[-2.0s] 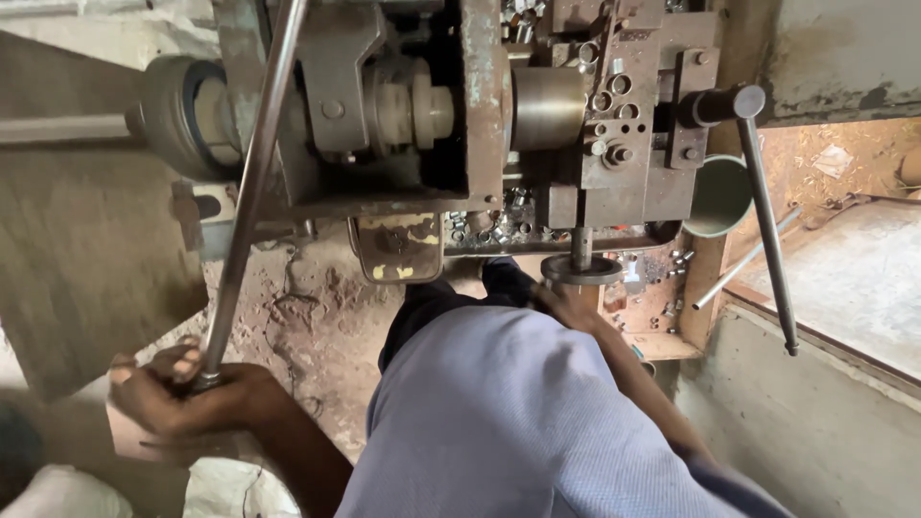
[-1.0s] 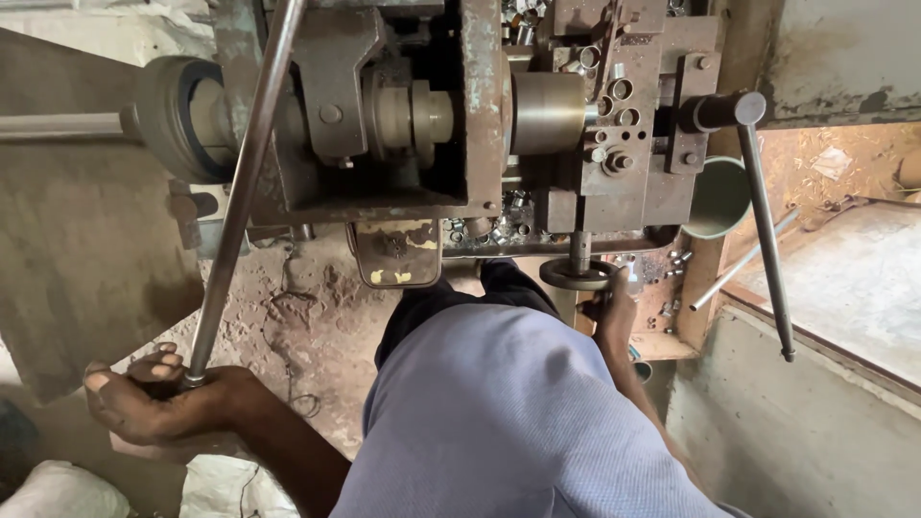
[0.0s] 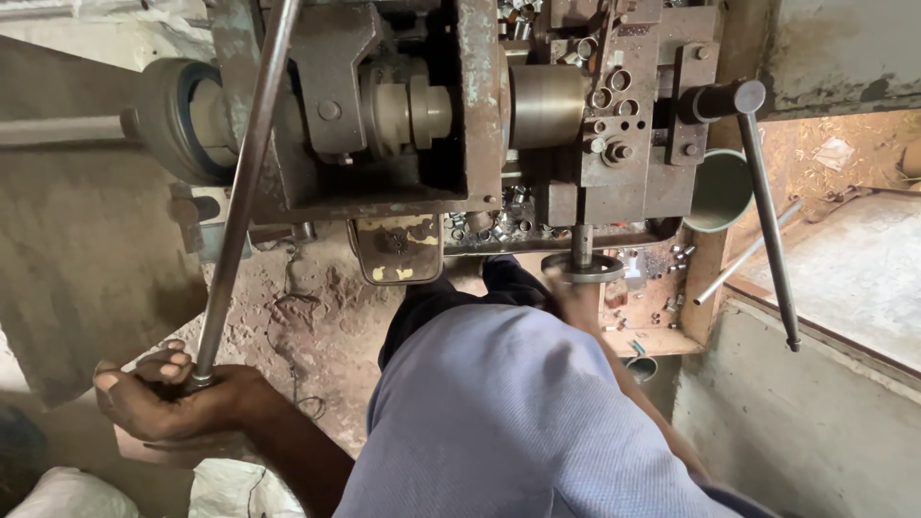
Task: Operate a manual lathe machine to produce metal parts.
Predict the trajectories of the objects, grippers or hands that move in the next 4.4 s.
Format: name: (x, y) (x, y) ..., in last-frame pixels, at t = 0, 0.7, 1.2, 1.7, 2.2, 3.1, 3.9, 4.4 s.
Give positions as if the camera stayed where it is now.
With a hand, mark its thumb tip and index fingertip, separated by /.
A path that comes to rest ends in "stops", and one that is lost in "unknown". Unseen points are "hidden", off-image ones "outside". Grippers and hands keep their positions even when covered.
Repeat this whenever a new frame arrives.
left hand: (145, 366)/(110, 375) (169, 362)/(127, 369) (122, 371)/(84, 376) (126, 379)/(97, 377) (128, 376)/(118, 373) (166, 363)/(127, 371) (125, 375)/(90, 380) (132, 381)/(95, 374)
right hand: (554, 270)/(558, 269) (566, 272)/(555, 258) (554, 278)/(559, 271) (644, 262)/(598, 280) (650, 257)/(600, 267) (566, 275)/(553, 259) (631, 264)/(594, 266) (650, 260)/(603, 274)

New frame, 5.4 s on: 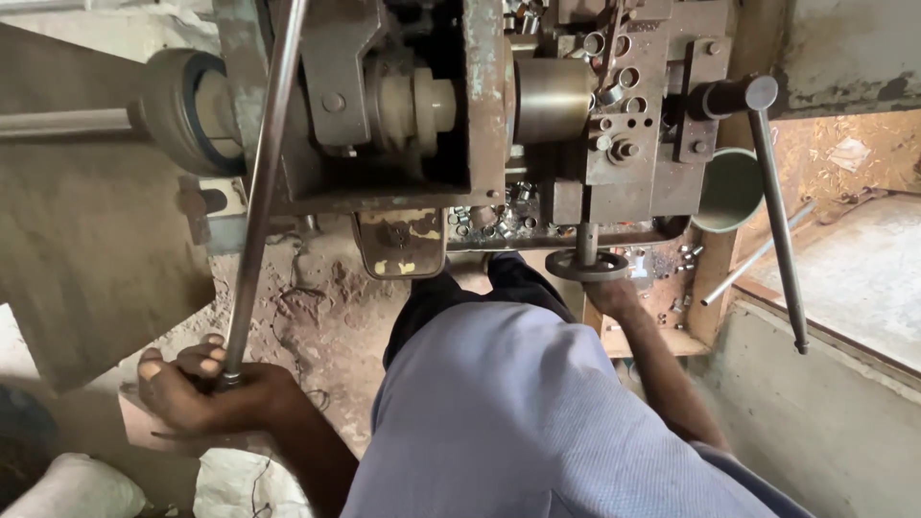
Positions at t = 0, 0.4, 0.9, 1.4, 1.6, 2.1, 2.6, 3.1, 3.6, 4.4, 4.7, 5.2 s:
long steel lever: (260, 190) (240, 182) (243, 184) (236, 189) (243, 185) (245, 187) (244, 184) (250, 187) (248, 186) (251, 186) (248, 188) (242, 181)
left hand: (188, 358)/(153, 362) (97, 388)/(78, 376) (118, 384)/(102, 365) (105, 387)/(82, 371) (139, 368)/(107, 365) (146, 350)/(103, 362) (143, 366)/(105, 373) (139, 368)/(104, 370) (103, 389)/(93, 381) (150, 361)/(121, 362) (171, 357)/(131, 362) (134, 357)/(88, 369)
right hand: (571, 271)/(553, 262) (598, 277)/(587, 272) (640, 257)/(605, 265) (656, 254)/(615, 270) (608, 263)/(588, 282) (581, 282)/(575, 278) (548, 277)/(553, 276) (574, 283)/(564, 294) (659, 255)/(614, 276) (594, 263)/(587, 269) (545, 275)/(551, 271) (590, 283)/(573, 298)

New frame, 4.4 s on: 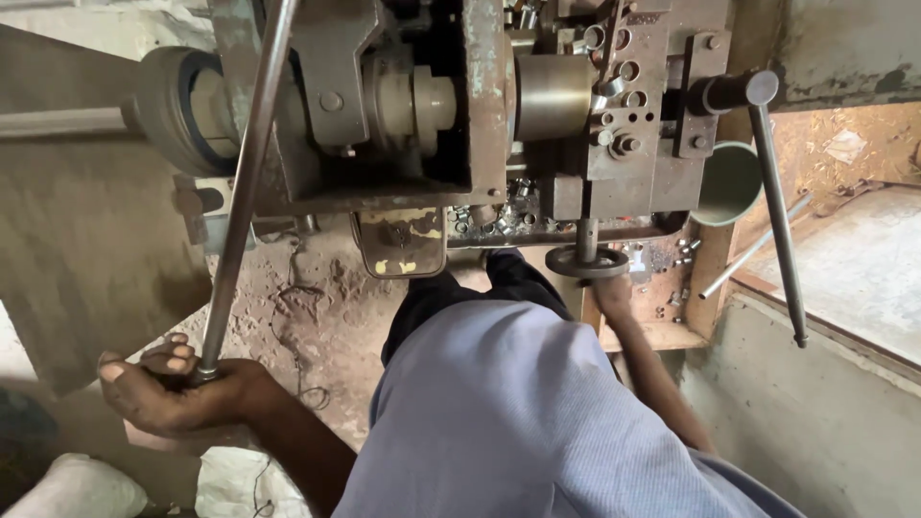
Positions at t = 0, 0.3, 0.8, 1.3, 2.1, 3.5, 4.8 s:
left hand: (144, 363)/(114, 364) (166, 359)/(124, 364) (127, 359)/(81, 371) (133, 368)/(95, 375) (141, 367)/(111, 371) (137, 374)/(104, 368) (146, 358)/(110, 366)
right hand: (591, 263)/(584, 269) (542, 275)/(548, 271) (586, 282)/(570, 297) (630, 262)/(598, 278) (642, 252)/(605, 263) (556, 274)/(562, 265) (579, 266)/(572, 270)

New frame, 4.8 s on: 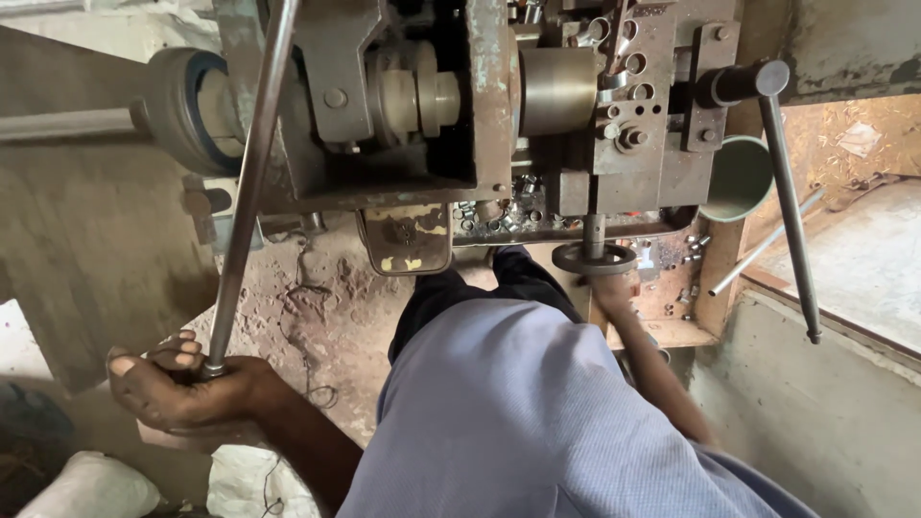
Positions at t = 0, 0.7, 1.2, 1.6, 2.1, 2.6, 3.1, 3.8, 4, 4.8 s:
left hand: (148, 354)/(112, 361) (148, 360)/(106, 369) (139, 365)/(115, 358) (151, 367)/(117, 369) (126, 378)/(134, 360) (154, 357)/(119, 366) (157, 361)/(119, 370) (150, 363)/(115, 369) (145, 374)/(130, 361) (160, 371)/(120, 367)
right hand: (584, 262)/(577, 266) (544, 274)/(548, 283) (596, 274)/(581, 284) (665, 252)/(616, 275) (645, 250)/(614, 258) (607, 283)/(594, 294) (546, 268)/(555, 278) (653, 253)/(615, 271) (665, 251)/(620, 273) (557, 258)/(561, 263)

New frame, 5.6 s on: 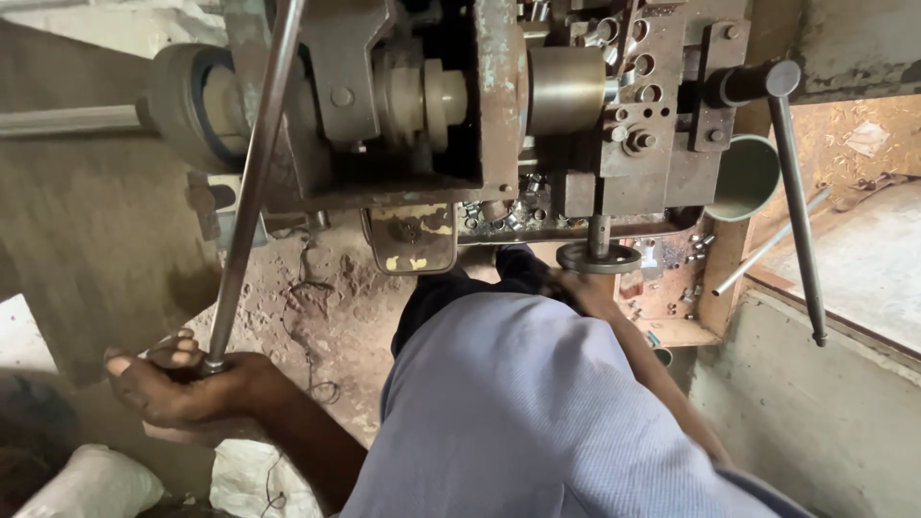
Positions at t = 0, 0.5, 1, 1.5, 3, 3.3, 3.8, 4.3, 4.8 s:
left hand: (153, 358)/(114, 363) (153, 354)/(117, 363) (134, 374)/(125, 366) (165, 355)/(132, 360) (158, 358)/(126, 364) (156, 362)/(122, 361) (150, 374)/(126, 360) (155, 356)/(123, 352) (164, 370)/(156, 358)
right hand: (555, 277)/(561, 276) (600, 268)/(585, 288) (669, 246)/(621, 266) (611, 258)/(595, 280) (601, 266)/(589, 287) (670, 249)/(621, 272) (670, 246)/(619, 258) (613, 261)/(610, 251) (586, 259)/(574, 248)

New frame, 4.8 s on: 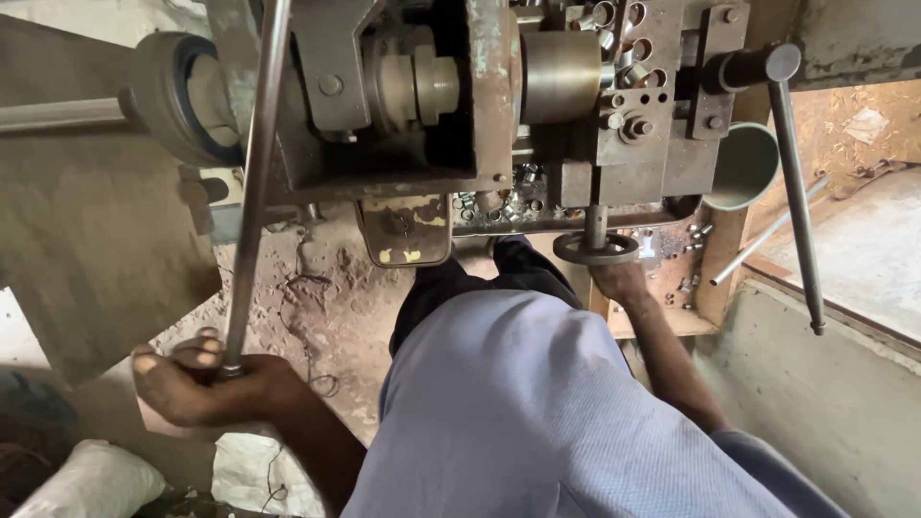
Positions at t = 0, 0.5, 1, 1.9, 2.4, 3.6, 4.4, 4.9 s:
long steel lever: (255, 184) (241, 181) (244, 182) (252, 165) (263, 169) (244, 175) (247, 177) (265, 180)
left hand: (155, 370)/(147, 358) (146, 359)/(104, 371) (145, 369)/(115, 359) (158, 343)/(118, 350) (198, 347)/(157, 354) (158, 355)/(113, 370) (169, 349)/(134, 371) (209, 352)/(164, 362)
right hand: (583, 252)/(570, 241) (579, 261)/(579, 249) (668, 241)/(617, 255) (587, 255)/(577, 254) (578, 258)/(571, 248) (670, 244)/(626, 265) (558, 250)/(558, 252) (576, 259)/(563, 251)

